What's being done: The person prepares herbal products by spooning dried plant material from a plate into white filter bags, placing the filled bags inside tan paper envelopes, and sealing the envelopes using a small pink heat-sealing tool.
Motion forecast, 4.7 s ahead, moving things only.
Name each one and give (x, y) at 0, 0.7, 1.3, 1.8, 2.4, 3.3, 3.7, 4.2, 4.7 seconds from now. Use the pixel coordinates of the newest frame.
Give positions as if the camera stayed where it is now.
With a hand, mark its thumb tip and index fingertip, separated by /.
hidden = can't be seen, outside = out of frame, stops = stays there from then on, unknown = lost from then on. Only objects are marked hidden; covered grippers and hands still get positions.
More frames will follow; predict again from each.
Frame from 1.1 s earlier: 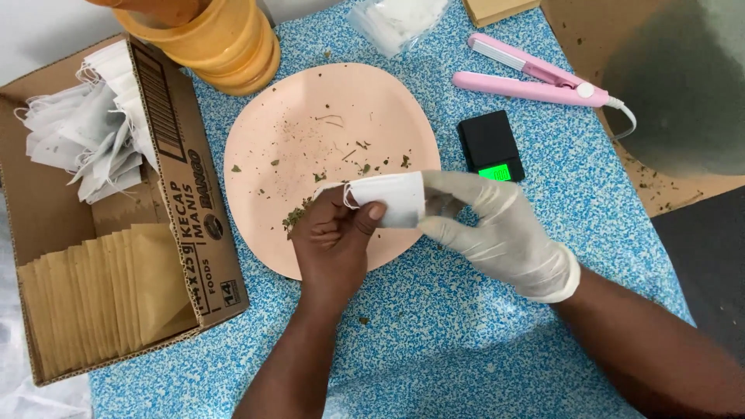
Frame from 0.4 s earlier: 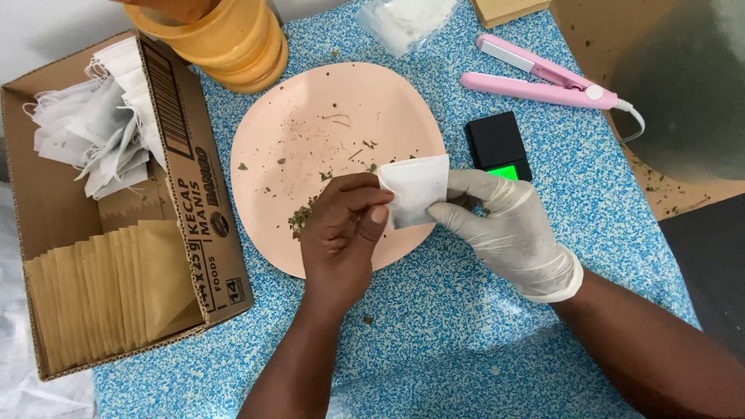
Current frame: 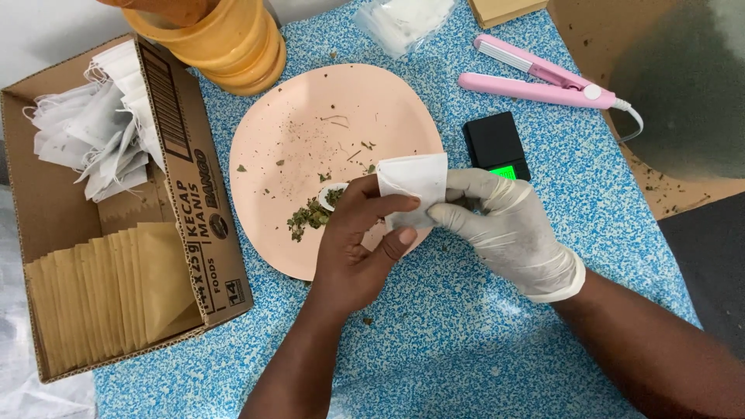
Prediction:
white filter bag: (412, 190) (506, 118) (500, 127) (497, 132) stops
white plastic spoon: (347, 194) (389, 197) stops
left hand: (410, 228)/(414, 203) (372, 209)/(371, 187) (370, 206)/(363, 178) stops
right hand: (429, 214)/(424, 180) (518, 149)/(514, 109) (507, 147)/(480, 96) (523, 140)/(524, 98) (555, 97)/(553, 77) (557, 96)/(552, 79) (556, 95)/(552, 80) (546, 106)/(545, 81) (524, 125)/(520, 91)

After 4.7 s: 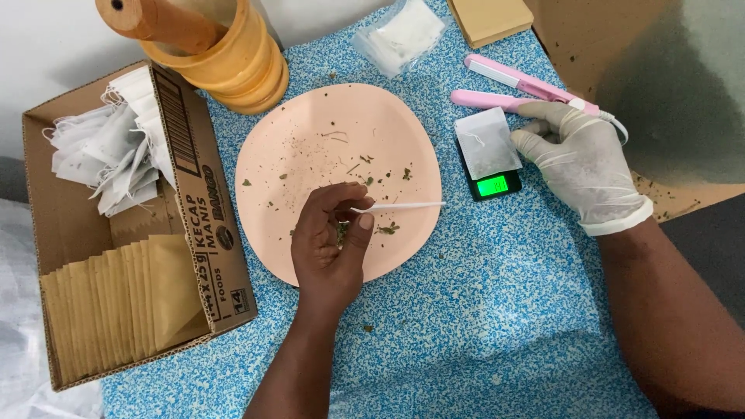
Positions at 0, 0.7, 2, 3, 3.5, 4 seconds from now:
white filter bag: (488, 143) (487, 142) (402, 191) (271, 182) (292, 185) (306, 190)
white plastic spoon: (387, 206) (386, 206) (370, 216) (362, 209) (363, 207) (357, 159)
left hand: (367, 215)/(360, 189) (367, 214)/(360, 189) (374, 221)/(355, 172) (259, 188)/(260, 181) (272, 188)/(279, 187) (286, 200)/(293, 204)
right hand: (513, 136)/(507, 105) (508, 143)/(505, 107) (427, 215)/(433, 178) (383, 218)/(385, 205) (392, 215)/(385, 207) (380, 150)/(382, 152)

